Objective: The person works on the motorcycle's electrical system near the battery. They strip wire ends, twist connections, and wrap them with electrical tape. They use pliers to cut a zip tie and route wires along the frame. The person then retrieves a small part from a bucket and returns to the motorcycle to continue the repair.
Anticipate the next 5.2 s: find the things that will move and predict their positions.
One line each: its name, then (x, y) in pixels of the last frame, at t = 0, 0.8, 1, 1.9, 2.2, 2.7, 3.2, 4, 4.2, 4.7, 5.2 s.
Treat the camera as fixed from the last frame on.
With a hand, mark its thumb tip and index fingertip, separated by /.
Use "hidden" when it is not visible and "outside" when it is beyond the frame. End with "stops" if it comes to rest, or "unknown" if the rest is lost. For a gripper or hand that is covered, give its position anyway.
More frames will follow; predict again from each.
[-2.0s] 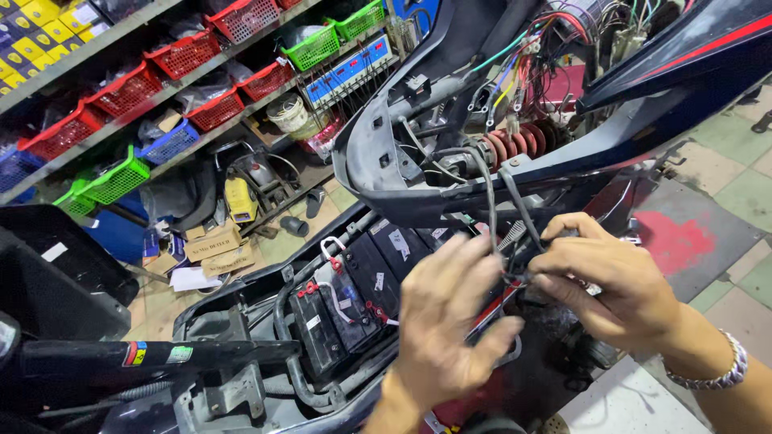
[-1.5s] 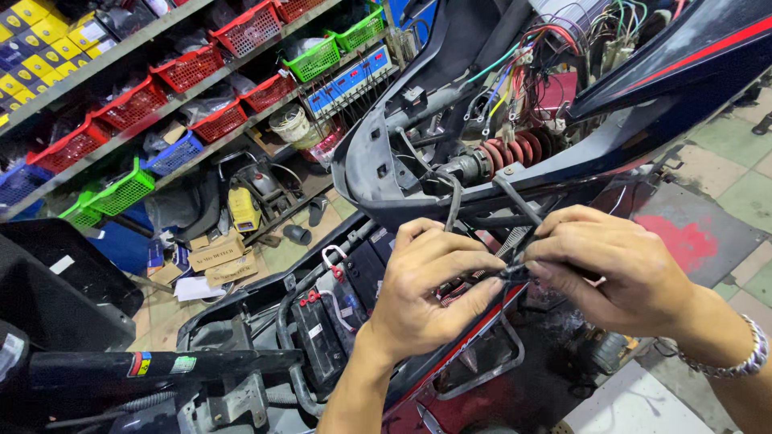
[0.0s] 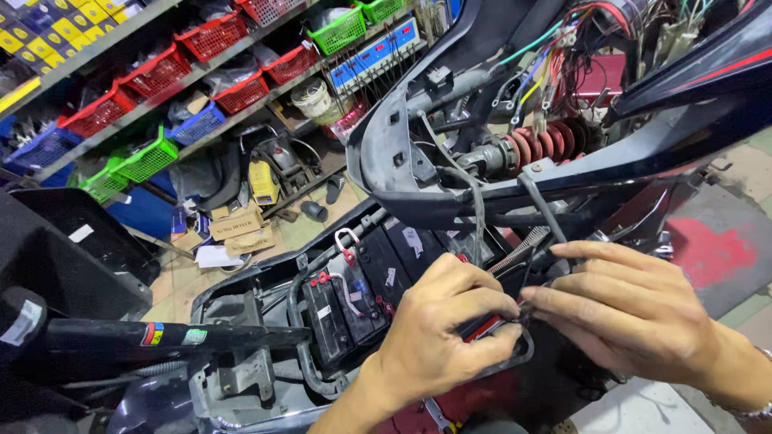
grey-sleeved cable with yellow and black wires: (551, 223) (545, 218) (539, 217) (538, 222) (533, 221) (536, 211) (554, 225) (544, 231) (534, 229) (554, 237) (568, 247)
grey-sleeved cable with red wire: (479, 215) (478, 206) (472, 201) (469, 246) (473, 252) (490, 222) (482, 223) (477, 218) (461, 206) (491, 211) (491, 211)
left hand: (515, 332)/(514, 312) (494, 292)/(481, 289) (485, 274)/(474, 273) (516, 339)/(508, 332) (519, 371)/(509, 371) (510, 350)/(505, 318) (509, 318)/(518, 312) (498, 304)/(482, 309) (474, 258)/(463, 271) (483, 364)/(482, 350) outside/(489, 423)
right hand: (543, 311)/(536, 291) (525, 294)/(525, 275) (513, 285)/(518, 266) (526, 335)/(520, 323) (532, 355)/(522, 348) (549, 338)/(539, 323) (547, 308)/(555, 314) (526, 315)/(528, 301) (511, 317)/(516, 301) (546, 342)/(553, 310) outside/(565, 398)

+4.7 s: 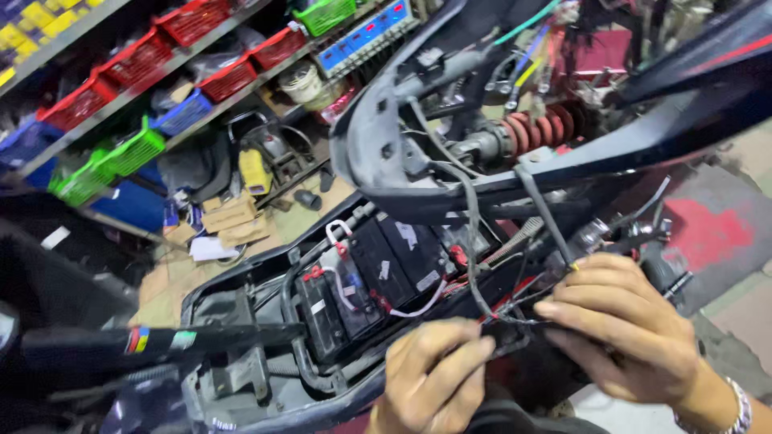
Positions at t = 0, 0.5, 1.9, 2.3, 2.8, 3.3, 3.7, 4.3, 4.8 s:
grey-sleeved cable with yellow and black wires: (555, 236) (571, 247) stops
grey-sleeved cable with red wire: (473, 229) (473, 229) (473, 229) (473, 229) (517, 183) (518, 181) (519, 181) (517, 181) (507, 188)
scissors with yellow and red handles: (438, 407) (438, 407) (512, 433) (583, 406) (587, 415) (595, 406) (588, 374) (578, 384) (571, 370)
left hand: (480, 358)/(479, 346) outside/(487, 409) outside (493, 269)/(501, 243) (514, 273)/(523, 255) (521, 273)/(526, 254) (525, 274)/(526, 255) (522, 277)/(521, 259) (504, 282)/(505, 267)
right hand: (544, 334)/(552, 303) (565, 432)/(562, 385) outside (549, 403)/(571, 359) (558, 391)/(607, 372) (577, 383)/(628, 352) (559, 350)/(603, 337) (553, 382)/(562, 362) (547, 355)/(553, 351)

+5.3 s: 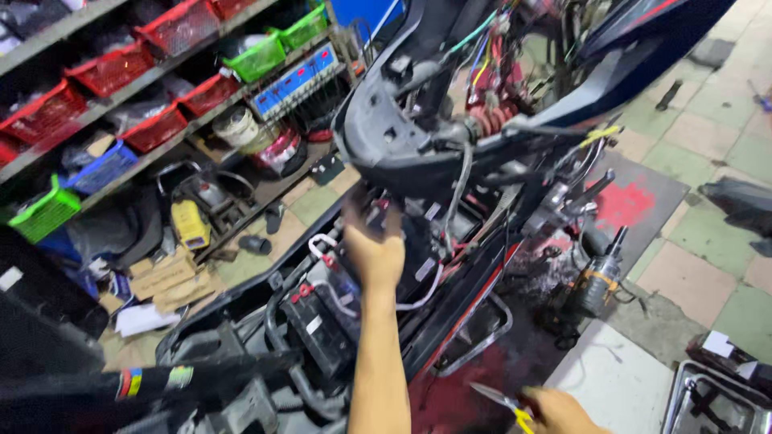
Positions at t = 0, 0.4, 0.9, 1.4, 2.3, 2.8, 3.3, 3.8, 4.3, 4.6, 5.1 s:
grey-sleeved cable with yellow and black wires: (567, 131) (567, 131) (567, 131) (551, 138) (492, 213) (509, 210) (513, 216) (497, 219) (519, 215) (519, 208) (526, 205)
grey-sleeved cable with red wire: (460, 187) (362, 237) hidden hidden hidden hidden hidden hidden hidden hidden hidden
scissors with yellow and red handles: (516, 411) (505, 376) (504, 380) (511, 369) stops
left hand: (393, 203)/(368, 182) (368, 248)/(377, 250) (429, 428)/outside (455, 408)/(448, 404) (493, 277)/(487, 264) (525, 277)/(507, 278) (530, 283)/(509, 285) (526, 282)/(516, 300) (498, 304)/(492, 297) (483, 290)/(478, 281) (482, 287)/(474, 279)
right hand: (516, 414)/(515, 398) (492, 382)/(494, 356) (497, 362)/(491, 348) (594, 175)/(603, 140) (521, 237)/(513, 244) (514, 240)/(505, 253) (527, 247)/(523, 255) (517, 237)/(517, 247) (515, 274)/(507, 261) (505, 279)/(494, 259) (500, 275)/(494, 257)

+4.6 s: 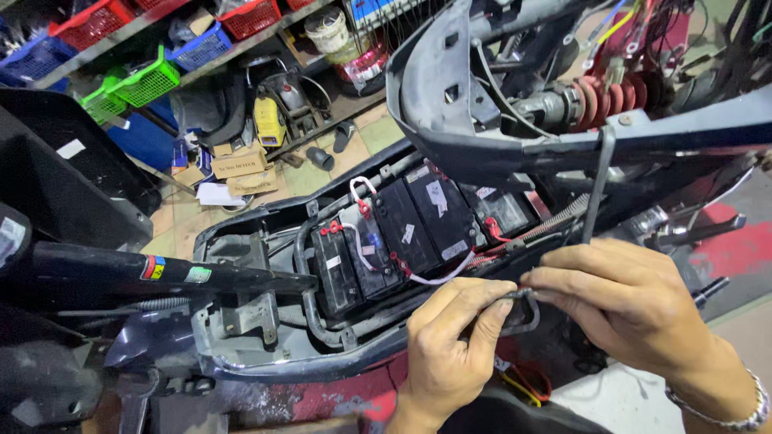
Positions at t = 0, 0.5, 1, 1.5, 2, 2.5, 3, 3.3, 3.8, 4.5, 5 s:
left hand: (505, 299)/(505, 288) (508, 293)/(504, 281) (495, 283)/(500, 273) (498, 286)/(502, 276) (498, 286)/(502, 273) (496, 281)/(499, 274) (497, 278)/(501, 272) (500, 284)/(504, 272) (497, 284)/(500, 273) (500, 296)/(508, 291) (496, 297)/(506, 301)
right hand: (538, 294)/(533, 270) (534, 288)/(534, 268) (527, 292)/(525, 270) (529, 291)/(525, 278) (528, 290)/(524, 277) (517, 284)/(520, 267) (520, 287)/(521, 273) (523, 289)/(526, 277) (526, 291)/(527, 282) (537, 285)/(543, 287) (531, 282)/(532, 282)

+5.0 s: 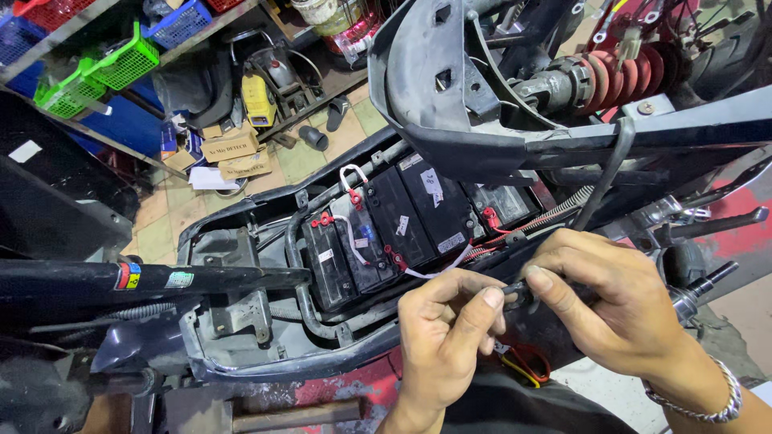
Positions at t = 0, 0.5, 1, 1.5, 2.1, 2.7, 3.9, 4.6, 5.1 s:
grey-sleeved cable with yellow and black wires: (592, 205) (591, 204) (587, 206) (589, 209) (585, 207) (584, 204) (584, 202) (605, 206) (622, 216)
left hand: (495, 292)/(506, 295) (499, 297)/(513, 318) (488, 294)/(503, 319) (504, 299)/(502, 307) (508, 305)/(500, 294) (504, 299)/(508, 293) (515, 315)/(504, 308) (501, 330)/(481, 336) (525, 330)/(519, 315)
right hand: (531, 276)/(532, 275) (529, 280)/(540, 288) (525, 292)/(523, 290) (518, 295)/(523, 287) (530, 287)/(536, 294) (542, 285)/(551, 301) (531, 278)/(532, 272) (564, 310)/(566, 297) (586, 301)/(598, 259)

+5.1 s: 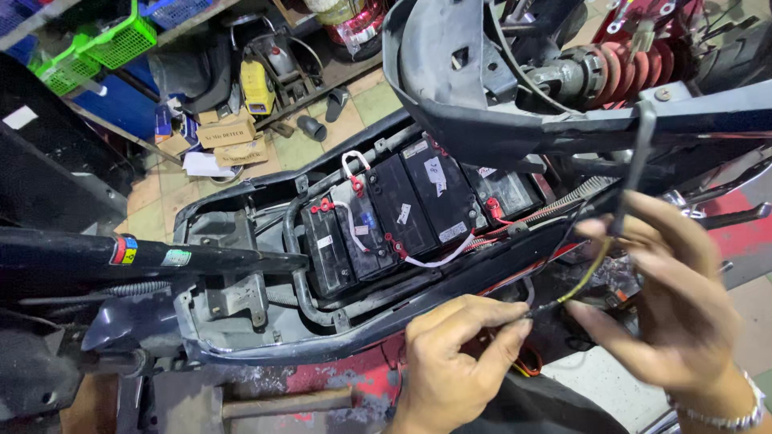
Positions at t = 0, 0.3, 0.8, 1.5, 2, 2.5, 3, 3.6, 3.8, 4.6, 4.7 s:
grey-sleeved cable with yellow and black wires: (624, 211) (615, 214) (610, 213) (620, 215) (593, 215) (583, 215) (596, 211) (574, 204) (571, 208) (566, 204) (567, 201)
left hand: (524, 322)/(518, 307) (535, 341)/(526, 330) (541, 349)/(532, 331) (537, 339)/(550, 355) (568, 344)/(544, 342) (539, 362)/(517, 372) (474, 339)/(472, 334) (464, 283)/(460, 261) (496, 324)/(485, 331) (551, 314)/(532, 308) (559, 307)/(535, 303)
right hand: (583, 296)/(597, 254) (574, 346)/(583, 322) (563, 345)/(567, 323) (568, 342)/(563, 334) (564, 293)/(555, 306) (559, 298)/(545, 308) (575, 294)/(562, 285) (559, 291)/(555, 279) (563, 285)/(566, 254) (555, 258)/(547, 267) (554, 258)/(548, 269)

